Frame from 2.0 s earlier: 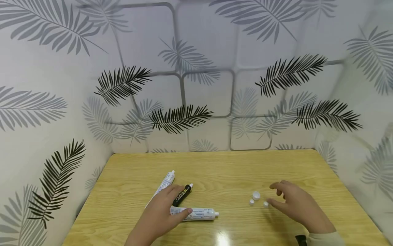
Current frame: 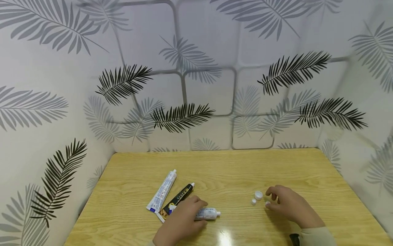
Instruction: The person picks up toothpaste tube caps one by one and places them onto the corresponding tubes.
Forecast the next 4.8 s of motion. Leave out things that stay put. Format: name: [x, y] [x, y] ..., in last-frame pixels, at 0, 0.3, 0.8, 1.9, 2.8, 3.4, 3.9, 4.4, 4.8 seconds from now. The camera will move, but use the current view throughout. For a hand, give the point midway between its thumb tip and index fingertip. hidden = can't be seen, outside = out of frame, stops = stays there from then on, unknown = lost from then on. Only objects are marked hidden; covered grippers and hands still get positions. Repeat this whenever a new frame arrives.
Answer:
white toothpaste tube: [202, 214] [203, 214] [204, 214] [205, 214] [206, 211] [208, 202] [210, 196] [208, 196] [211, 198]
small white cap: [268, 204] [268, 204] [268, 204] [267, 203] [249, 203] [240, 192] [232, 183] [233, 191] [231, 193]
left hand: [208, 206] [207, 208] [207, 207] [205, 207] [208, 204] [211, 194] [214, 189] stops
right hand: [260, 195] [260, 196] [260, 198] [258, 199] [241, 197] [234, 190] [227, 180] [228, 187] [225, 188]

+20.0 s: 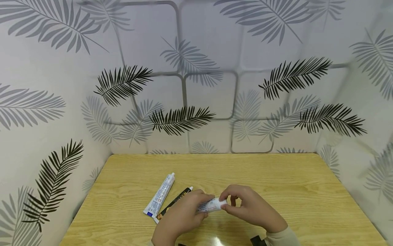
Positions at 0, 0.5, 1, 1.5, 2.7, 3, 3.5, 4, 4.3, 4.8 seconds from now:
white toothpaste tube: [206, 206] [206, 209] [207, 212] [200, 214] stops
black toothpaste tube: [174, 202] [174, 202] [174, 202] [174, 202] [174, 202] [184, 194] stops
left hand: [212, 199] [210, 203] [210, 206] [206, 194] [188, 186] [187, 188] [187, 189] [187, 191] [187, 191] [184, 193]
right hand: [219, 198] [225, 194] [228, 191] [245, 182] [253, 184] [253, 188] [253, 190] [251, 192] [250, 193] [249, 196]

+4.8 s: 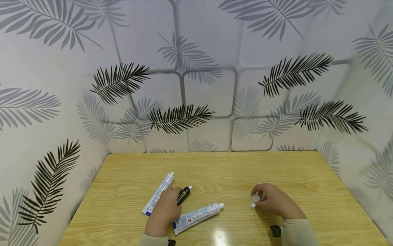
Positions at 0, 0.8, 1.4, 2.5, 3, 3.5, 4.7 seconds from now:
black toothpaste tube: [182, 196] [184, 198] [186, 195] [204, 197] [207, 200] stops
large white cap: [256, 198] [256, 193] [252, 189] [235, 189] [231, 191] [228, 194] [227, 196]
left hand: [183, 192] [185, 195] [189, 191] [207, 194] [211, 196] stops
right hand: [249, 194] [248, 186] [246, 185] [233, 187] [228, 185] [225, 189] [225, 185]

